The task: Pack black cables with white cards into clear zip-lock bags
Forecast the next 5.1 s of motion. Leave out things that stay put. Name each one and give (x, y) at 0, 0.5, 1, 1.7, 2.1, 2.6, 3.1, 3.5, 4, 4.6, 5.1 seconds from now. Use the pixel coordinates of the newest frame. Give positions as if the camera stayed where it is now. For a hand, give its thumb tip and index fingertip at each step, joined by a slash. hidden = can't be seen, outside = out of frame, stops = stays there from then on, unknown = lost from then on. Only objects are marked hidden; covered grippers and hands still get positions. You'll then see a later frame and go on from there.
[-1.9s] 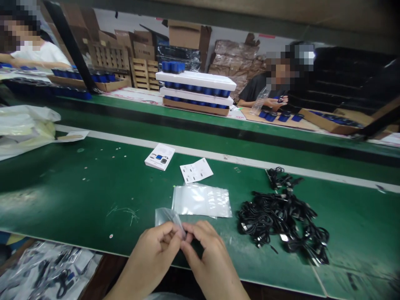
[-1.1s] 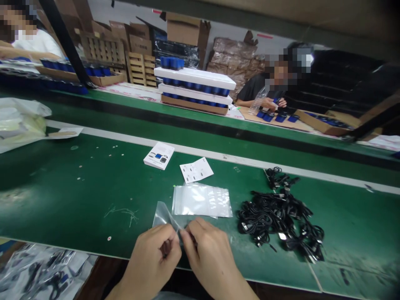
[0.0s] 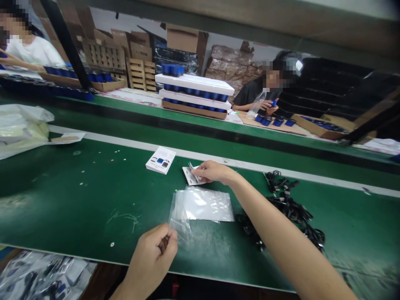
clear zip-lock bag: (180, 217) (161, 193) (149, 183) (157, 192) (156, 192) (157, 194) (164, 197) (174, 208) (173, 240) (176, 228) (173, 228)
white printed card: (194, 173) (184, 225) (171, 241) (180, 234) (180, 234) (179, 236) (195, 247) (192, 233) (170, 239) (172, 223) (170, 225)
left hand: (176, 233)/(173, 251) (162, 205)/(165, 213) (149, 206)/(152, 208) (156, 214)/(160, 219) (156, 214)/(158, 220) (156, 215)/(157, 219) (161, 214)/(162, 227) (183, 233)/(183, 244) (193, 257)/(198, 260) (188, 236)/(185, 247) (189, 234)/(189, 248)
right hand: (192, 170)/(194, 172) (193, 241)/(188, 250) (165, 255)/(170, 237) (180, 240)/(173, 233) (181, 237)/(174, 246) (169, 248)/(175, 247) (200, 248)/(193, 246) (197, 241)/(190, 256) (190, 238)/(191, 239) (276, 197)/(269, 194) (225, 243)/(217, 232)

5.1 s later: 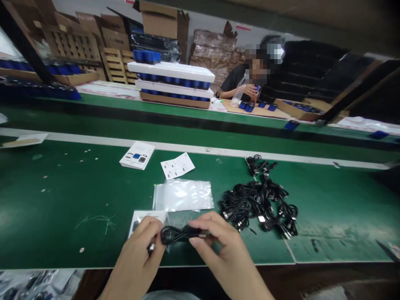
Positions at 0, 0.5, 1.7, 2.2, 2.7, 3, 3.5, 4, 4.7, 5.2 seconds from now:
clear zip-lock bag: (147, 225) (155, 222) (157, 266) (160, 257) (170, 260) (168, 268) (165, 265) (169, 265) (160, 263) outside
white printed card: (144, 222) (150, 218) (152, 274) (158, 263) (170, 268) (169, 268) (169, 269) (168, 269) hidden hidden
coiled black cable: (180, 234) (169, 228) (159, 260) (161, 256) (170, 258) (168, 260) (165, 263) (169, 262) (160, 262) outside
left hand: (164, 229)/(165, 242) (163, 242)/(167, 245) (164, 237)/(162, 241) (155, 236)/(157, 243) (163, 236)/(166, 248) (163, 246)/(166, 266) (164, 249)/(167, 257) (158, 245)/(163, 251) (150, 251)/(154, 262) outside
right hand: (199, 233)/(191, 223) (184, 240)/(176, 228) (178, 259)/(178, 244) (184, 239)/(184, 253) (183, 232)/(177, 246) (178, 247)/(173, 256) (177, 247)/(173, 259) (183, 241)/(180, 255) (178, 247)/(178, 261) (173, 242)/(175, 250)

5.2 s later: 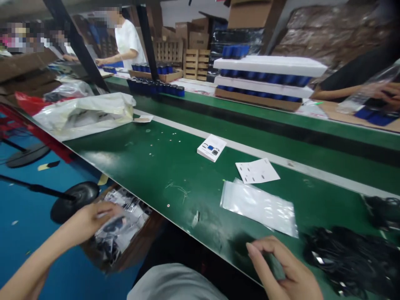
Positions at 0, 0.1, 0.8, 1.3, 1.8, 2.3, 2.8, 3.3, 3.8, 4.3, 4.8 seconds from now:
clear zip-lock bag: (259, 207) (259, 207) (254, 203) (227, 213) (221, 213) (220, 211) (216, 206) (216, 202) (218, 203) (217, 201) (214, 178)
white printed card: (258, 171) (258, 171) (258, 171) (258, 171) (258, 171) (258, 171) (258, 171) (258, 171) (248, 165) (266, 164) (224, 222)
left hand: (118, 212)/(118, 213) (118, 207)/(119, 203) (233, 214)/(225, 195) (229, 210)/(227, 208) (232, 238)/(226, 225) (232, 231)/(231, 245) (227, 225)/(219, 241) (213, 211)/(209, 226) (212, 212)/(208, 227) (213, 209)/(211, 220) (209, 190)/(210, 200)
right hand: (250, 244)/(250, 252) (249, 237)/(248, 238) (257, 218)/(247, 211) (259, 230)/(266, 223) (234, 240)/(230, 230) (229, 241)/(225, 230) (239, 231)/(226, 235) (241, 195)/(246, 186) (245, 166)/(248, 159) (267, 164)/(264, 170) (223, 225)/(217, 215)

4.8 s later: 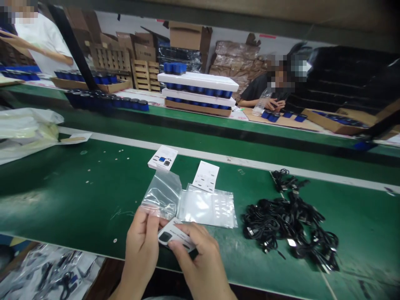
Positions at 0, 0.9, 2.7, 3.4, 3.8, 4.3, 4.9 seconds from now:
clear zip-lock bag: (162, 193) (175, 203) (174, 222) (171, 221) (177, 222) (176, 225) (188, 262)
white printed card: (175, 237) (184, 253) (172, 218) (168, 217) (170, 214) (170, 218) (178, 244)
coiled black cable: hidden hidden (290, 210) (187, 242) (190, 240) (183, 235) (182, 262)
left hand: (157, 209)/(161, 219) (169, 222)/(169, 236) (187, 235)/(183, 247) (179, 244)/(179, 253) (183, 248)/(187, 255) (185, 249)/(188, 263) (193, 268)/(194, 231)
right hand: (175, 240)/(167, 232) (196, 257)/(185, 244) (292, 207)/(271, 205) (192, 257)/(181, 234) (196, 259)/(182, 253) (198, 250)/(187, 247) (196, 258)/(197, 252)

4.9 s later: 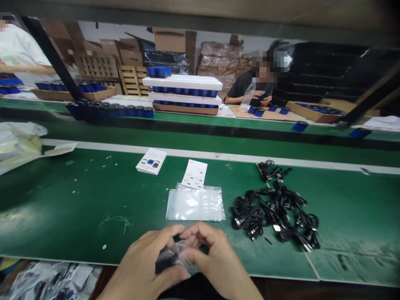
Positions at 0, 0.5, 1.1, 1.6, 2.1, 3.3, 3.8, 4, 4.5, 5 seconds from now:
clear zip-lock bag: (175, 258) (173, 263) (174, 260) (175, 261) (174, 266) (173, 274) hidden hidden hidden hidden
white printed card: (165, 242) (173, 268) (174, 264) hidden hidden (174, 280) hidden hidden hidden hidden
coiled black cable: (169, 258) (172, 263) (174, 260) (175, 263) hidden (172, 272) hidden hidden hidden hidden
clear zip-lock bag: (197, 203) (197, 203) (197, 203) (197, 203) (197, 203) (197, 203) (191, 207) (192, 208) (154, 240) (161, 238)
left hand: (180, 264)/(181, 228) (171, 237)/(175, 245) (165, 239)/(167, 252) (169, 236)/(175, 243) (169, 247)/(176, 261) (169, 245)/(173, 259) unknown
right hand: (182, 253)/(183, 247) (192, 238)/(191, 249) (190, 236)/(190, 249) (187, 233)/(182, 241) (178, 249)/(171, 260) (178, 248)/(169, 260) (195, 221)/(185, 215) (195, 221)/(187, 223) (167, 262)/(158, 264) (181, 244)/(200, 241)

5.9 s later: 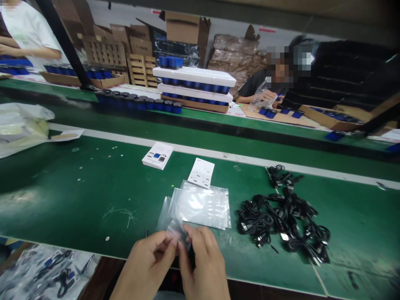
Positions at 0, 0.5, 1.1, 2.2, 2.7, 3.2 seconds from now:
clear zip-lock bag: (169, 219) (168, 215) (162, 214) (157, 207) (145, 193) (136, 193)
white printed card: (201, 172) (201, 172) (201, 172) (204, 170) (155, 233) (157, 242)
left hand: (181, 239)/(183, 248) (174, 234)/(170, 254) (166, 237)/(164, 258) (157, 217)/(156, 229) (139, 207)/(144, 219) (131, 211)/(137, 226)
right hand: (184, 244)/(178, 231) (184, 228)/(179, 241) (186, 228)/(181, 244) (215, 175)/(209, 177) (166, 245)/(153, 247) (150, 251)/(152, 261)

